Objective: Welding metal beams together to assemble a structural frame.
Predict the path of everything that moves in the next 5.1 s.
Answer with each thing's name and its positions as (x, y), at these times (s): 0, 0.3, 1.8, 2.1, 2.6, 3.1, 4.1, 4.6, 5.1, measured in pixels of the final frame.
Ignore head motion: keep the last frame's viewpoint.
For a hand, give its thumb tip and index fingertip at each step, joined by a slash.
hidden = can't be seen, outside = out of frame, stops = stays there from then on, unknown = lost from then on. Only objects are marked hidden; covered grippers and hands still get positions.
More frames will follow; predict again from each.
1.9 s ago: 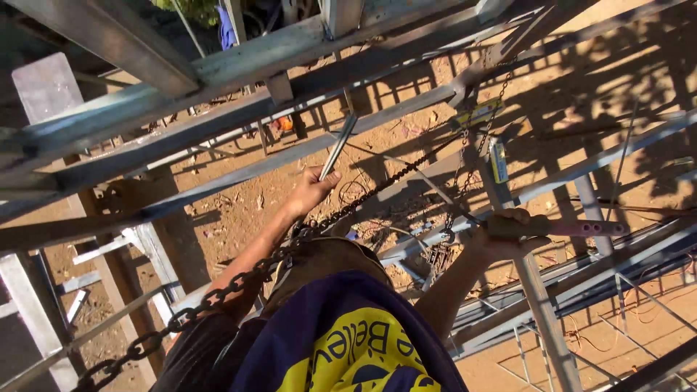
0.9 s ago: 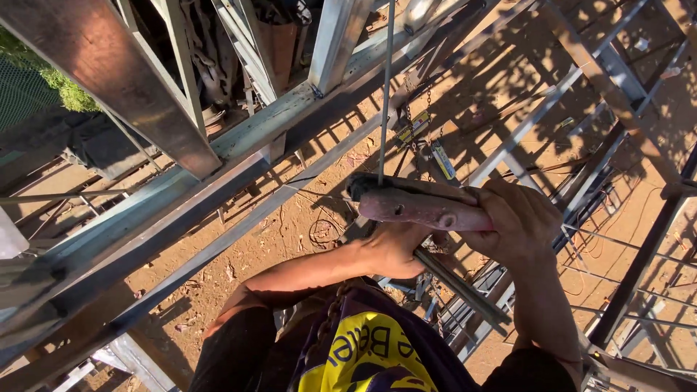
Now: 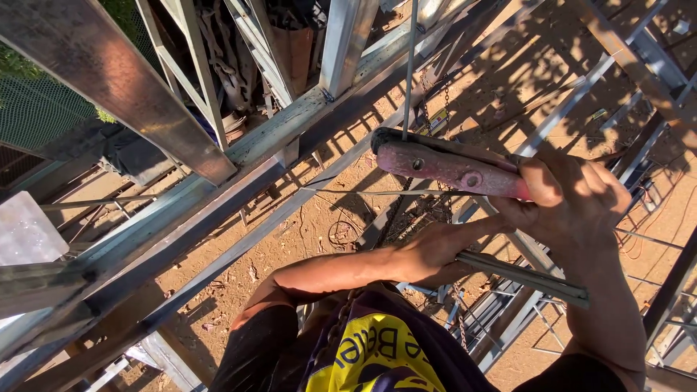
pink welding electrode holder with rod: (470, 174) (475, 166) (473, 171) (478, 163) (466, 176) (460, 185) (488, 181) (462, 175) (440, 186)
bundle of welding rods: (501, 269) (497, 295) (495, 299) (493, 300) (484, 301) (477, 303) (472, 299) (441, 261) (438, 282)
left hand: (472, 269)/(509, 219) (475, 278)/(499, 274) (468, 284)/(490, 284) (469, 289)/(482, 283) (465, 293)/(476, 287) (461, 295)/(468, 293) (454, 290)/(459, 290) (424, 255)/(423, 260) (431, 279)/(421, 281)
right hand: (482, 188)/(535, 177) (491, 173)/(537, 158) (493, 185)/(534, 162) (485, 183)/(538, 158) (480, 188)/(524, 166) (474, 193)/(514, 174) (488, 198)/(537, 159) (473, 186)/(493, 166) (463, 176)/(490, 169)

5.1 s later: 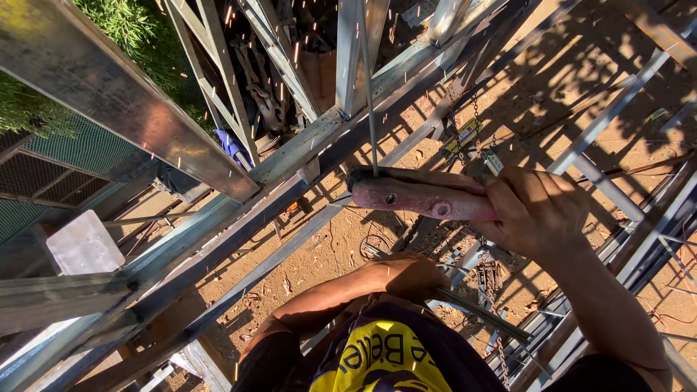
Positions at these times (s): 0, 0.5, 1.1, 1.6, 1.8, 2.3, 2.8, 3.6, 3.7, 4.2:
pink welding electrode holder with rod: (441, 200) (464, 181) (462, 200) (471, 188) (475, 180) (466, 191) (474, 179) (471, 180) (475, 178) (467, 184)
bundle of welding rods: (452, 298) (451, 295) (442, 274) (431, 275) stops
left hand: (444, 294)/(435, 296) (443, 293)/(434, 296) (410, 280)/(425, 274) (382, 272)/(418, 259) (382, 270)/(418, 260) (383, 270)/(410, 270) (385, 270)/(406, 273) stops
right hand: (464, 190)/(491, 182) (479, 185)/(501, 166) (477, 200)/(501, 176) (483, 194)/(512, 171) (484, 189)/(515, 169) (480, 193)/(509, 172) (487, 188)/(514, 165) stops

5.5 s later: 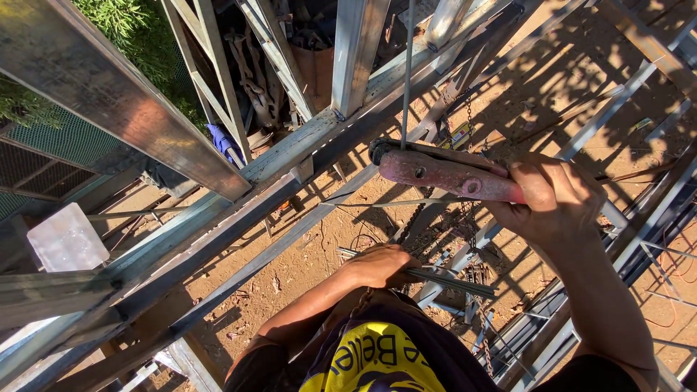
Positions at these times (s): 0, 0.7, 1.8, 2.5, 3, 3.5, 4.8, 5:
pink welding electrode holder with rod: (470, 181) (468, 190) (469, 169) (338, 181) (354, 192) (348, 205) (349, 183) (352, 178)
bundle of welding rods: (419, 274) (420, 273) (362, 242) (339, 302) (309, 382) outside outside outside
left hand: (377, 270)/(398, 275) (376, 269)/(396, 277) (370, 255)/(372, 255) unknown
right hand: (488, 184)/(510, 163) (489, 187)/(511, 174) (471, 195)/(444, 178) (352, 197)/(330, 211) (354, 219)/(348, 236) (345, 238)/(347, 239) (339, 264)/(335, 262) (345, 262)/(339, 259)

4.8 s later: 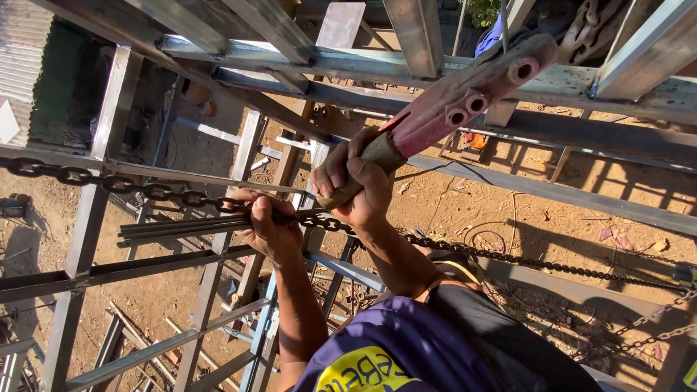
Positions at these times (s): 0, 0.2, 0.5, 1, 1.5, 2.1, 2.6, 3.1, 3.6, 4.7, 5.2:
pink welding electrode holder with rod: (433, 120) (442, 119) (447, 125) (452, 121) (446, 111) (445, 115) (450, 124) (435, 122) (446, 122) (432, 120) (439, 124)
left hand: (257, 196)/(253, 197) (257, 198)/(251, 197) (259, 199)/(253, 199) (253, 206)/(260, 205) stops
right hand: (352, 160)/(355, 157) (359, 164)/(362, 160) (363, 167)/(366, 163) (365, 162)/(371, 161) (359, 156)/(366, 154) (353, 160)/(361, 157) (357, 160)/(365, 158) (346, 162)/(356, 159) (354, 158)/(362, 157) (343, 161)/(351, 156) (354, 157)/(361, 151)

